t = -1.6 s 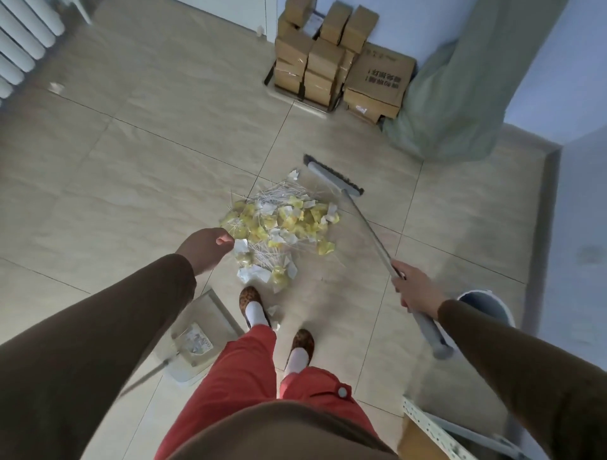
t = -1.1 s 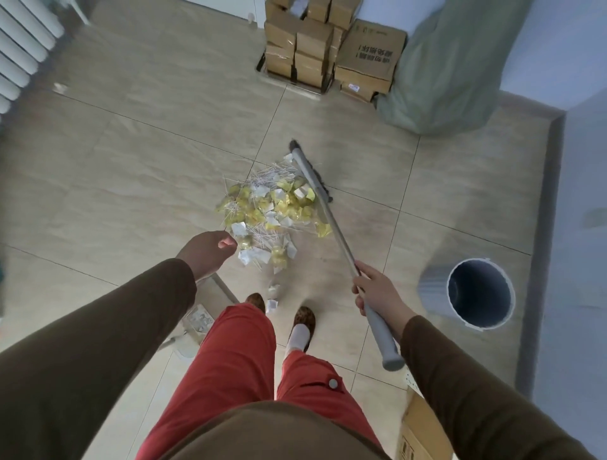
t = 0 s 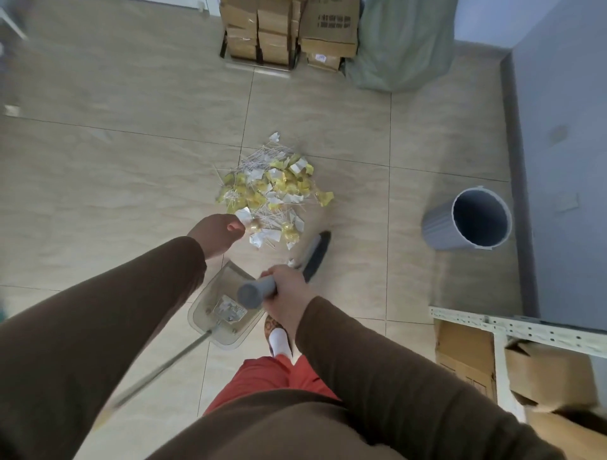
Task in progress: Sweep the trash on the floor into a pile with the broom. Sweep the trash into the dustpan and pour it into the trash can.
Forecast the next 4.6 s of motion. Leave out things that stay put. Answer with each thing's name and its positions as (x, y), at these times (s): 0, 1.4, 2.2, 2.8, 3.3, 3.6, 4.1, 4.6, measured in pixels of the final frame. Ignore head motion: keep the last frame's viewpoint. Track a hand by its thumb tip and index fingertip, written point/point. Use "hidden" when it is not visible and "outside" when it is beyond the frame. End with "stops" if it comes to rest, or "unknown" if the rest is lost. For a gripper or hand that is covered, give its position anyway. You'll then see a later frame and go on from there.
grey broom: (292, 267) (245, 348) (208, 371) (235, 319) (260, 290) (319, 216) (344, 147) (307, 185)
translucent long-handled dustpan: (226, 305) (226, 305) (134, 426) (134, 379) (135, 321) (199, 251) (245, 191) (255, 174)
pile of yellow and white scraps and sticks: (270, 194) (270, 194) (270, 194) (270, 194) (270, 194) (270, 194) (270, 194) (263, 141)
left hand: (239, 230)/(242, 233) (104, 416)/(111, 375) (124, 398)/(120, 395) (65, 333)/(70, 332) (70, 266)/(73, 263) (136, 199)/(133, 197) (192, 147)/(191, 152) (229, 132)/(226, 139)
right hand: (264, 276)/(266, 271) (260, 358)/(266, 367) (229, 379)/(231, 392) (248, 346)/(258, 325) (278, 314)/(282, 299) (331, 235)/(333, 225) (355, 161)/(351, 163) (312, 206)/(307, 204)

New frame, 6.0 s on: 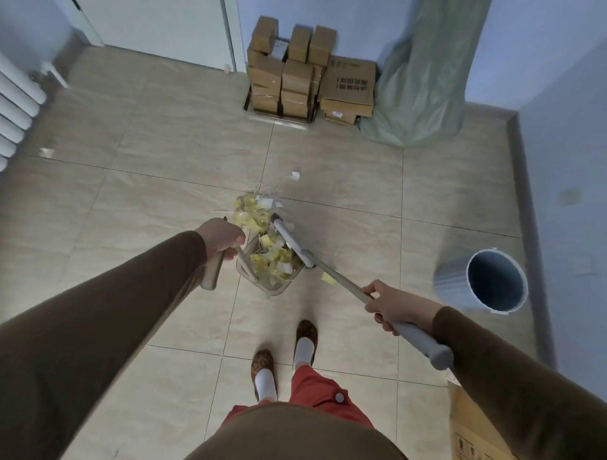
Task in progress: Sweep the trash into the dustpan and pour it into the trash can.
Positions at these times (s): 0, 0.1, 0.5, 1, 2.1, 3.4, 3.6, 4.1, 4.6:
grey broom: (346, 283) (352, 284) (333, 292) (375, 303) (398, 331) (485, 395) (491, 403) (492, 409) (484, 406)
translucent long-handled dustpan: (269, 263) (272, 263) (270, 264) (276, 260) (323, 243) (540, 246) (555, 256) (552, 265) (570, 265)
pile of yellow and white scraps and sticks: (267, 239) (269, 241) (269, 244) (274, 258) (348, 274) outside outside outside (282, 208)
left hand: (234, 243)/(238, 244) (234, 246)/(237, 245) (246, 244)/(243, 245) (235, 267)/(239, 255) (291, 239)/(298, 234) outside (603, 289)/outside (508, 331)/(517, 343) (508, 312)/(528, 329)
right hand: (369, 305)/(363, 294) (375, 306)/(370, 296) (349, 317)/(344, 306) (403, 327)/(395, 316) (409, 347)/(409, 349) (490, 415)/(489, 418) (494, 422)/(492, 426) (495, 430)/(489, 429) (487, 423)/(484, 427)

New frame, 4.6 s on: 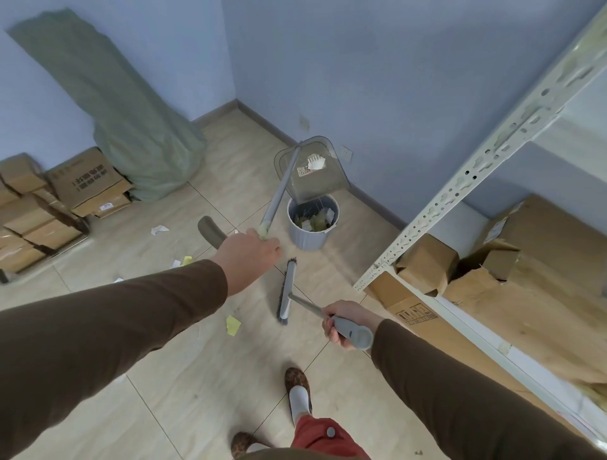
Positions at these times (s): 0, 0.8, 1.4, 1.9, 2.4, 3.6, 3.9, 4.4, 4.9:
grey broom: (313, 308) (287, 311) (253, 319) (228, 346) (185, 369) outside (10, 350) (57, 278) (66, 275)
translucent long-handled dustpan: (309, 171) (205, 262) (167, 417) (154, 436) (147, 441) (163, 420) stops
pile of yellow and white scraps and sticks: (313, 219) (313, 219) (313, 219) (313, 219) (313, 219) (313, 219) (56, 320) (81, 282) (72, 284)
left hand: (242, 253)/(266, 249) (103, 249)/(103, 225) outside outside outside outside (31, 431)/(22, 434) (32, 376)/(27, 376) (55, 387)/(48, 387)
right hand: (323, 316)/(324, 321) (300, 320)/(300, 324) (267, 331)/(269, 333) (241, 349)/(244, 353) (178, 394)/(179, 386) outside (35, 330)/(35, 336) (88, 257)/(83, 262) (82, 273)/(83, 280)

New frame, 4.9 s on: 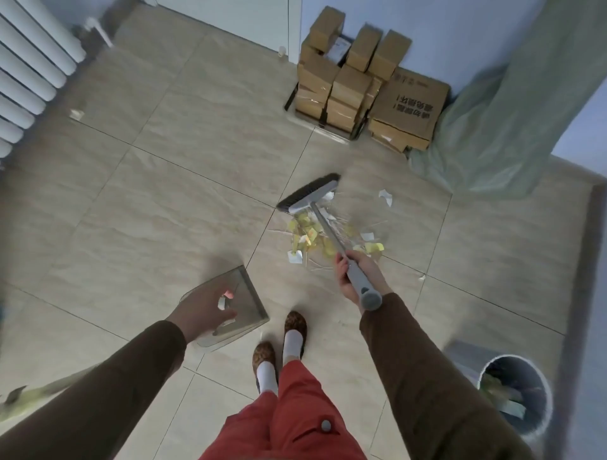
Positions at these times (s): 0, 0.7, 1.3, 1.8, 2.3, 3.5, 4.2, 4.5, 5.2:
grey broom: (332, 235) (442, 242) (454, 327) (491, 349) (377, 368) (329, 404) (384, 292) (354, 306) (381, 372)
translucent long-handled dustpan: (232, 308) (232, 308) (232, 308) (232, 308) (232, 308) (222, 307) (256, 275) (268, 266) (287, 262)
pile of yellow and white scraps and sticks: (322, 235) (352, 259) (384, 269) (377, 276) (325, 279) (314, 253) (314, 253) (312, 255) (295, 275)
left hand: (235, 311)/(233, 296) (287, 327)/(285, 311) (329, 320)/(325, 304) (327, 340)/(324, 323) (273, 385)/(272, 357) (57, 393)/(56, 394) (206, 256)/(191, 258) (248, 231)/(236, 234) (249, 284)/(238, 279)
right hand: (341, 250)/(334, 253) (454, 269)/(446, 254) (473, 388)/(465, 355) (484, 377)/(480, 366) (378, 404)/(380, 385) (335, 456)/(340, 427) (388, 317)/(388, 307) (358, 342)/(357, 326) (394, 421)/(392, 392)

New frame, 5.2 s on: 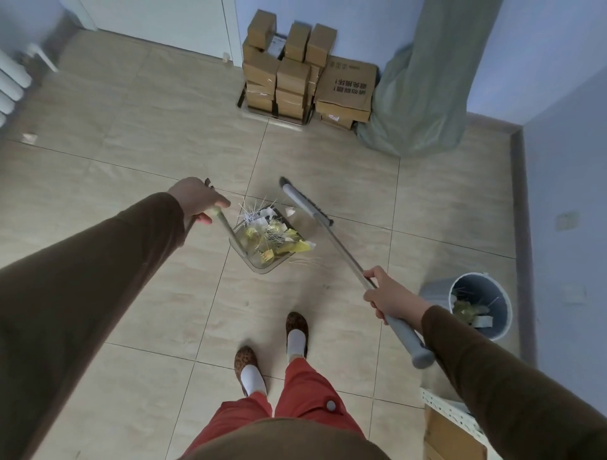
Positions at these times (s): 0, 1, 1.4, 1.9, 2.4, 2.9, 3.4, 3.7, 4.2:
grey broom: (351, 262) (337, 278) (343, 293) (359, 316) (435, 383) outside outside outside outside
translucent long-handled dustpan: (265, 238) (263, 244) (266, 233) (305, 210) (457, 247) (559, 312) (562, 330) (570, 336) (586, 316)
pile of yellow and white scraps and sticks: (272, 234) (268, 239) (272, 225) (307, 197) (434, 221) (512, 273) (491, 310) (479, 314) (479, 314)
left hand: (229, 204)/(218, 206) (211, 240)/(215, 226) (214, 242)/(212, 224) (267, 228)/(268, 200) (462, 223)/(499, 198) (529, 348)/(568, 357) (458, 333)/(487, 368) (458, 326)/(475, 362) (446, 306)/(481, 345)
right hand: (368, 293)/(363, 276) (348, 309)/(348, 295) (351, 309)/(354, 315) (374, 324)/(372, 326) (446, 392)/(445, 396) outside outside outside outside

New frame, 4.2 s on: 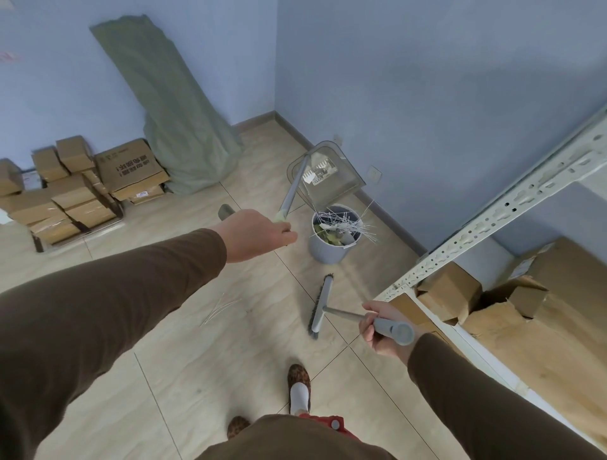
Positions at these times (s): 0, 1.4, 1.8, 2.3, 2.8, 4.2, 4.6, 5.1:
grey broom: (348, 315) (263, 303) (238, 319) (202, 329) (131, 317) (301, 191) (287, 234) (329, 237)
translucent long-handled dustpan: (324, 176) (162, 353) (150, 391) (156, 395) (166, 395) stops
left hand: (242, 230)/(279, 232) (18, 362)/(20, 339) outside outside (54, 419)/(48, 400) (223, 266)/(222, 262) (233, 263)/(233, 260) (237, 276)/(239, 272)
right hand: (358, 308)/(362, 316) (276, 287)/(282, 295) (249, 300)/(261, 305) (207, 325)/(213, 330) (151, 316)/(147, 321) (298, 206)/(297, 212) (303, 259)/(294, 246) (347, 237)/(351, 250)

